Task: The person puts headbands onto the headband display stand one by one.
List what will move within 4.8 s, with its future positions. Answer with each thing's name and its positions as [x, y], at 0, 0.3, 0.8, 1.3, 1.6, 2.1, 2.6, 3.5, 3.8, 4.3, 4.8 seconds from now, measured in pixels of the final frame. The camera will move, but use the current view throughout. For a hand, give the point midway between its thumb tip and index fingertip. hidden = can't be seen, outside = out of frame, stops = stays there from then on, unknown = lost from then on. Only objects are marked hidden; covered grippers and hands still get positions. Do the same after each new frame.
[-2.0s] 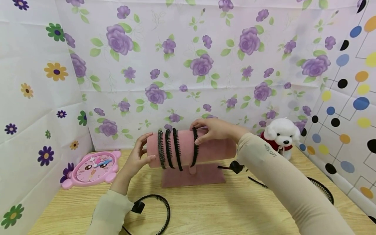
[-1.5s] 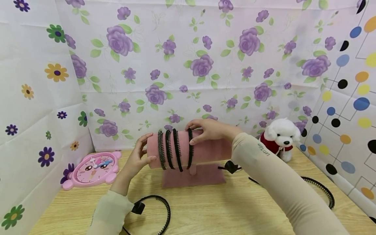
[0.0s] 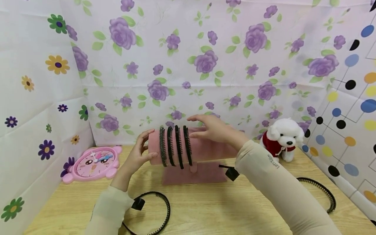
right hand: [186, 127] [196, 123] [216, 127] [240, 139] [249, 147] [265, 156] [273, 163] [278, 170] [279, 170] [280, 168] [279, 164]

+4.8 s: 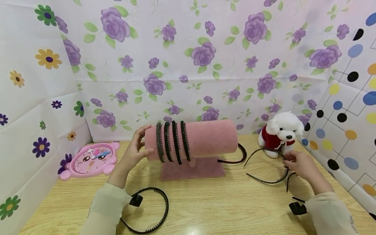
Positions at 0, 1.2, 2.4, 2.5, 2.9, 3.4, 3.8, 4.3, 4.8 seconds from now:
dark grey beaded headband: [267, 165] [264, 156] [237, 132] [235, 132] [232, 135] [229, 136] [229, 135] [228, 135] [223, 137]
right hand: [278, 158] [269, 145] [234, 127] [233, 128] [228, 132] [227, 130] [224, 135] [222, 135] [217, 135]

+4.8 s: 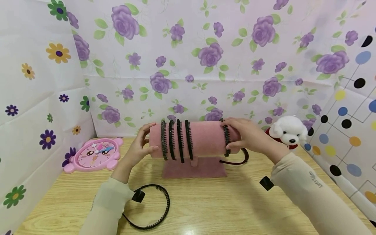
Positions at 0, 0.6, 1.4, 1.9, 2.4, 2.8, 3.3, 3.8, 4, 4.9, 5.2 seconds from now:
dark grey beaded headband: [227, 137] [218, 137] [210, 137] [205, 138] [201, 138] [198, 138] stops
right hand: [221, 135] [211, 136] [203, 135] [198, 135] [194, 135] [191, 136] [191, 135] [204, 123] [212, 119] [237, 126] [237, 135]

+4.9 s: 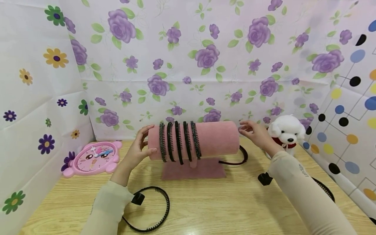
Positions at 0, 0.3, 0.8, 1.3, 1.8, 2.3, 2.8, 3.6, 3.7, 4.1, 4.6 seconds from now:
dark red beaded headband: [236, 155] [236, 155] [236, 155] [235, 154] [236, 155] [239, 156] [240, 156] [245, 150] [246, 148] [246, 142] [242, 138]
right hand: [235, 127] [236, 135] [238, 147] [240, 151] [243, 152] [245, 153] [248, 153] [254, 143] [254, 141] [253, 136] [243, 132]

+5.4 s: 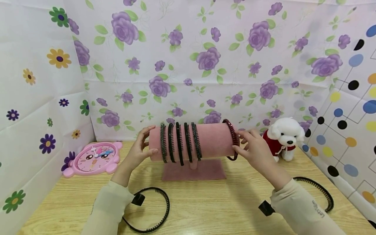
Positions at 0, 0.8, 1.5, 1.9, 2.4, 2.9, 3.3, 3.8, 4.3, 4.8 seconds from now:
dark red beaded headband: [234, 138] [234, 138] [229, 138] [225, 139] [220, 139] [214, 139] [210, 139] [205, 140] stops
right hand: [232, 139] [228, 139] [223, 139] [218, 139] [214, 140] [208, 140] [204, 140] [199, 141] [198, 142] [214, 141]

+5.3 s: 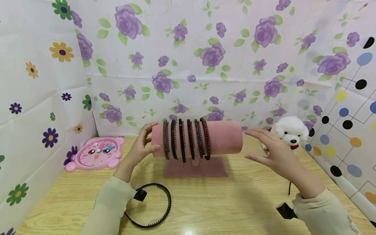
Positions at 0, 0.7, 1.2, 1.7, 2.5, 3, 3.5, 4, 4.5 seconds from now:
black toothed headband: [311, 192] [311, 192] [311, 192] [311, 192] [311, 192] [315, 192] [313, 190] [310, 183] [301, 178]
right hand: [242, 144] [271, 154] [289, 158] [298, 169] [311, 180] [314, 185] [317, 182] [313, 173] [301, 165]

